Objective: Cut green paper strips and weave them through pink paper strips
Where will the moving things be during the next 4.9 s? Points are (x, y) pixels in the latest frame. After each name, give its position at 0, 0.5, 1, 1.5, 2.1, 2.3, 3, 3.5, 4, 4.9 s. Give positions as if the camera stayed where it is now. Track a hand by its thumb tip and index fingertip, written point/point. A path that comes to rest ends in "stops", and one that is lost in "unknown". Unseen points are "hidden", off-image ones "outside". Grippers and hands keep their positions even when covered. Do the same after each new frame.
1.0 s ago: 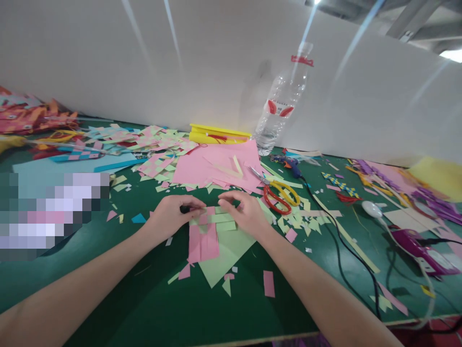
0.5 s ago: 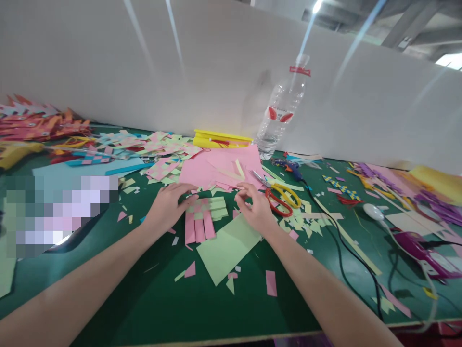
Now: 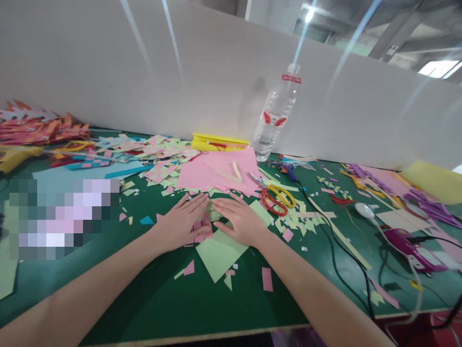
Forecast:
light green paper sheet: (230, 242) (231, 247) (232, 246) (237, 248) (239, 243) stops
blue patterned glue gun: (284, 169) (284, 169) (284, 169) (284, 169) (284, 169) (284, 169) (284, 169) (279, 166) (281, 165) (256, 167)
left hand: (212, 228)/(212, 200) (211, 228)/(212, 203) (211, 226)/(213, 203) (212, 226)/(213, 201) (201, 205)/(202, 189) (187, 194)/(191, 190) (201, 219)/(204, 200) (200, 219)/(205, 205) (200, 218)/(206, 206) (205, 208)/(209, 206)
right hand: (215, 224)/(210, 209) (216, 231)/(213, 224) (220, 229)/(224, 231) (224, 222)/(234, 228) (279, 176)/(277, 175) (292, 177)/(298, 172) (280, 171)/(295, 173) (278, 169)/(292, 171) (282, 169)/(291, 173) (266, 179)/(276, 170)

